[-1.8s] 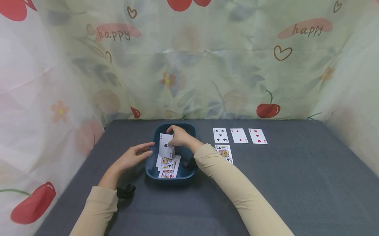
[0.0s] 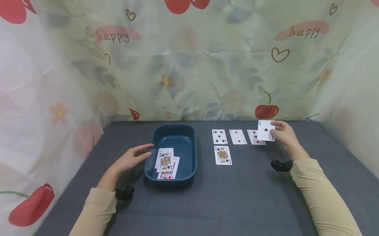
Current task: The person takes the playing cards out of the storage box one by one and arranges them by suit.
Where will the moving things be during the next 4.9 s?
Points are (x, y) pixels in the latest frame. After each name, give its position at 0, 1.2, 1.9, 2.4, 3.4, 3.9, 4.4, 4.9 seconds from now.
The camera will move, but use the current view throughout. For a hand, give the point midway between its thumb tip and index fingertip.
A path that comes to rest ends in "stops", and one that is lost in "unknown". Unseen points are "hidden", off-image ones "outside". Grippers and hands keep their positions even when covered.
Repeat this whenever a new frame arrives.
ace of clubs card: (266, 130) (275, 136) stops
right hand: (268, 127) (278, 134) (267, 128) (230, 126) (174, 131) (164, 136) (165, 146) (165, 153)

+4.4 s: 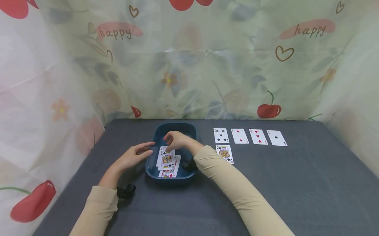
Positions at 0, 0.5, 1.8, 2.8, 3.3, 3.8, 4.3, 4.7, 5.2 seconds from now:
king of clubs card: (167, 158) (167, 158) (167, 145) (209, 136) (255, 138) (284, 149) (288, 155) stops
right hand: (166, 145) (167, 152) (168, 138) (211, 127) (255, 129) (282, 140) (285, 147) (286, 149) (266, 137)

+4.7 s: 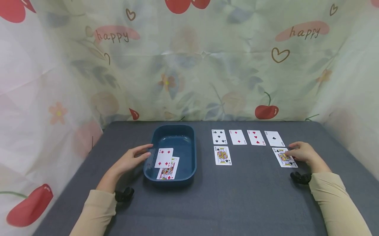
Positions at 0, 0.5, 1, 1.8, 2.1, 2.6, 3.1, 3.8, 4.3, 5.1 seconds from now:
four of diamonds card: (164, 158) (164, 158) (164, 158) (164, 158) (164, 158) (164, 158) (164, 157) (163, 157) (165, 146) (210, 134)
right hand: (284, 149) (263, 138) (220, 132) (173, 129) (166, 132) (164, 141) (167, 148) (167, 149) (168, 137) (213, 125)

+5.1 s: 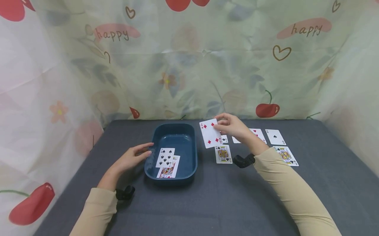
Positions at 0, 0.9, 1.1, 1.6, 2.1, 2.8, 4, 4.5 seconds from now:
four of diamonds card: (211, 133) (245, 152) (244, 153) stops
right hand: (213, 123) (245, 142) (244, 144) (244, 144) (236, 138) (187, 129) (166, 145) (169, 149)

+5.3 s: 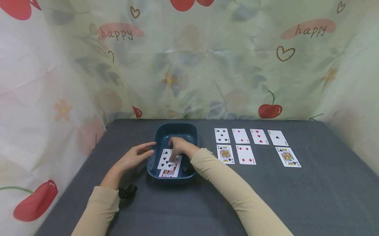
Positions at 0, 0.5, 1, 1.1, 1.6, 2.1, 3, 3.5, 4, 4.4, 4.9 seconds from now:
seven of spades card: (168, 159) (168, 149) (176, 138) (181, 137) (206, 141) (224, 155) (231, 178) (231, 179) (229, 183) stops
right hand: (170, 151) (170, 140) (180, 127) (185, 126) (209, 129) (227, 143) (231, 166) (231, 166) (225, 157) (213, 149) (194, 139)

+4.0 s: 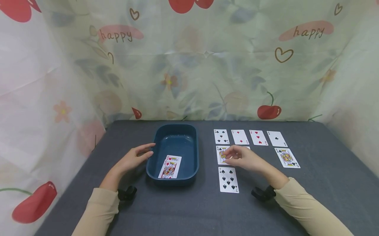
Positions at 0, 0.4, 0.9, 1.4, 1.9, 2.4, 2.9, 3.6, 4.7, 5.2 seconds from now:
diamonds face card: (169, 170) (169, 170) (169, 170) (169, 170) (169, 170) (169, 170) (169, 170) (169, 170) (191, 144) (225, 146)
right hand: (224, 158) (212, 150) (193, 140) (173, 137) (166, 146) (165, 151) (166, 159) (167, 161) (189, 132) (223, 134)

